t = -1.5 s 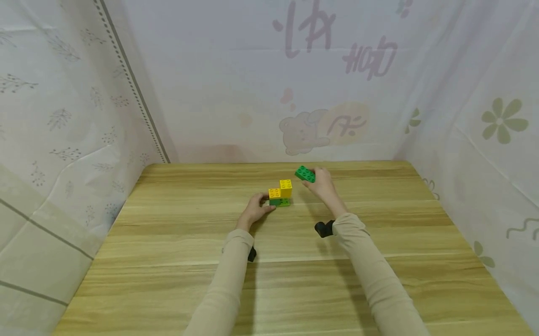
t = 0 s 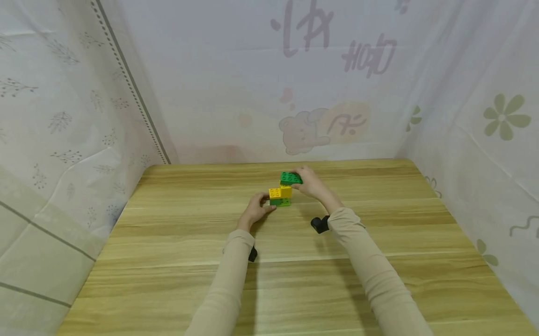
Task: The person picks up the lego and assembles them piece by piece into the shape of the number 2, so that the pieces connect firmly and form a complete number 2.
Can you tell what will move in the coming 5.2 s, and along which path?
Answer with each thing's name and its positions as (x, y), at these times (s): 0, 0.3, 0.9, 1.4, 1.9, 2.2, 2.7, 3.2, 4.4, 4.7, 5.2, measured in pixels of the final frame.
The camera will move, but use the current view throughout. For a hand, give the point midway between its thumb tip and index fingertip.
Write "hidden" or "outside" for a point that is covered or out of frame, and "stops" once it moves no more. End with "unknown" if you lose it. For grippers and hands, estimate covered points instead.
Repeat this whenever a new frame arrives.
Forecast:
green 2x4 lego brick: (291, 178) (288, 179) (281, 182) (283, 182) (281, 182) (279, 182) (278, 182) (279, 182) (279, 181) (279, 181) (280, 174)
left hand: (267, 201) (267, 201) (267, 201) (267, 202) (269, 196) (268, 193) (269, 190) (268, 191) stops
right hand: (283, 179) (280, 180) (271, 182) (273, 183) (272, 184) (270, 183) (272, 184) (271, 186) (277, 191) (276, 191) (281, 185)

